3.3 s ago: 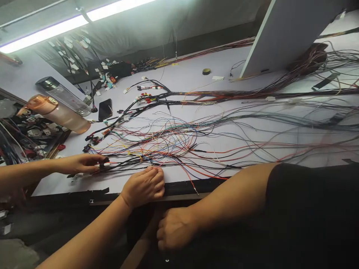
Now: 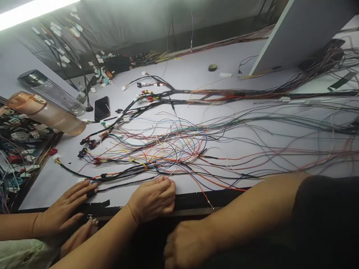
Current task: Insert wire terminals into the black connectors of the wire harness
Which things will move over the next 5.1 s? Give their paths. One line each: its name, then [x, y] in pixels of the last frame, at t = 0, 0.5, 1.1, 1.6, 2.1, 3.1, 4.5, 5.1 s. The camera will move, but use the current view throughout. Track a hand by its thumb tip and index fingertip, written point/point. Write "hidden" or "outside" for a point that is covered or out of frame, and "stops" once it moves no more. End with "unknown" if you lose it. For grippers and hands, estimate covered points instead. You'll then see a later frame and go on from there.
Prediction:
left hand: [82, 213]/[92, 195] [151, 180]/[153, 177] [83, 212]/[92, 197] [123, 188]/[125, 185] [88, 189]/[87, 188] [162, 180]/[159, 175] [170, 200]/[165, 193] [161, 206]/[158, 193]
right hand: outside/[174, 268] [171, 176]/[181, 186] [120, 186]/[133, 185] [128, 171]/[137, 174] [166, 169]/[161, 164] [178, 259]/[181, 252] outside/[178, 260] outside/[177, 256]

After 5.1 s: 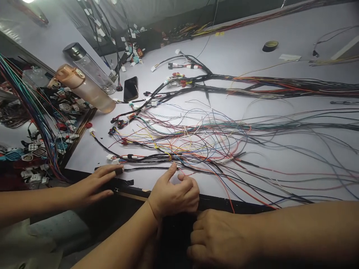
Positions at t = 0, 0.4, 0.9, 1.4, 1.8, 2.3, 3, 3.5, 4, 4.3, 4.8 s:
left hand: [186, 202]/[182, 185] [198, 197]/[200, 184] [204, 190]/[205, 182] [205, 186]/[203, 182] [204, 186]/[202, 182] [201, 185]/[200, 185] [146, 162]/[150, 158] [150, 162]/[152, 158] [148, 163]/[152, 160] [144, 157]/[148, 155] [144, 156]/[143, 155]
right hand: outside/[198, 254] outside/[198, 254] outside/[199, 254] outside/[200, 252] outside/[201, 253] outside/[202, 259] outside/[201, 255] outside/[202, 255] outside/[200, 253] outside/[201, 253] [200, 264]/[201, 255]

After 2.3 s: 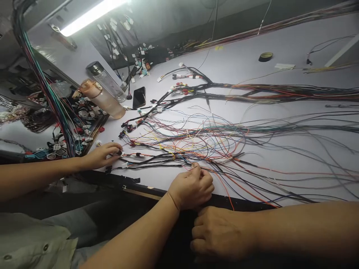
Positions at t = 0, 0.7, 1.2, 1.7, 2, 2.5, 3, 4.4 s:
left hand: [201, 182]/[201, 183] [151, 161]/[155, 157] [155, 161]/[157, 158] [153, 161]/[156, 159] [149, 156]/[153, 154] [150, 155]/[149, 155] [178, 184]/[178, 174] [164, 177]/[165, 166]
right hand: [196, 266]/[202, 250] [197, 266]/[200, 247] [197, 263]/[201, 247] [197, 262]/[200, 246] [199, 266]/[201, 246] [200, 255]/[202, 248] [216, 169]/[212, 158] [230, 159]/[226, 151]

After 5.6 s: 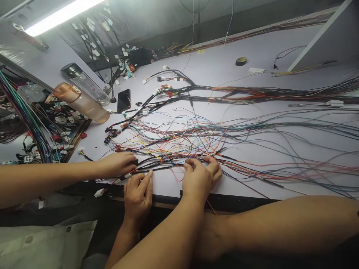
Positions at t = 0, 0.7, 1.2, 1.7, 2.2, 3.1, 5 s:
left hand: [150, 182]/[152, 172] [150, 182]/[151, 172] [151, 182]/[151, 172] [149, 182]/[150, 173] [178, 183]/[179, 179] [151, 183]/[151, 171] [183, 175]/[187, 172]
right hand: [191, 157]/[187, 165] [190, 161]/[188, 166] [190, 161]/[187, 165] [187, 164]/[184, 167] [184, 257]/[188, 249] [185, 254]/[188, 249] unknown

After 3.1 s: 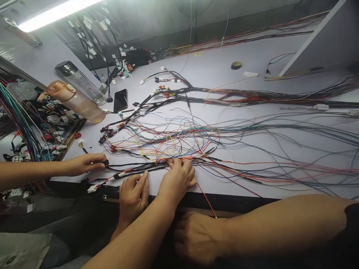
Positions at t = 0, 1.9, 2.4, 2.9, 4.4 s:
left hand: [147, 184]/[147, 172] [179, 176]/[183, 173] [154, 176]/[151, 168] [102, 160]/[106, 164] unknown

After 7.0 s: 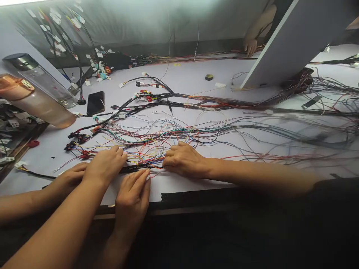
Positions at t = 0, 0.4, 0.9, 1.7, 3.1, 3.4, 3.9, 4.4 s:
black wire harness with coloured wires: [154, 164] [153, 163] [150, 167] [150, 165] [143, 165] [144, 162] [145, 166] [140, 169]
left hand: [122, 160]/[124, 166] [118, 158]/[120, 166] [114, 162]/[117, 166] [122, 165]/[104, 164] [61, 181]/[71, 170] [62, 180]/[70, 171] [133, 185]/[134, 185] [130, 183]/[134, 183]
right hand: [165, 166]/[168, 168] [164, 165]/[164, 167] [159, 178]/[165, 166] [158, 165]/[159, 169] [139, 170]/[144, 171] [140, 163]/[150, 167] [144, 172]/[151, 172] [134, 178]/[135, 189]

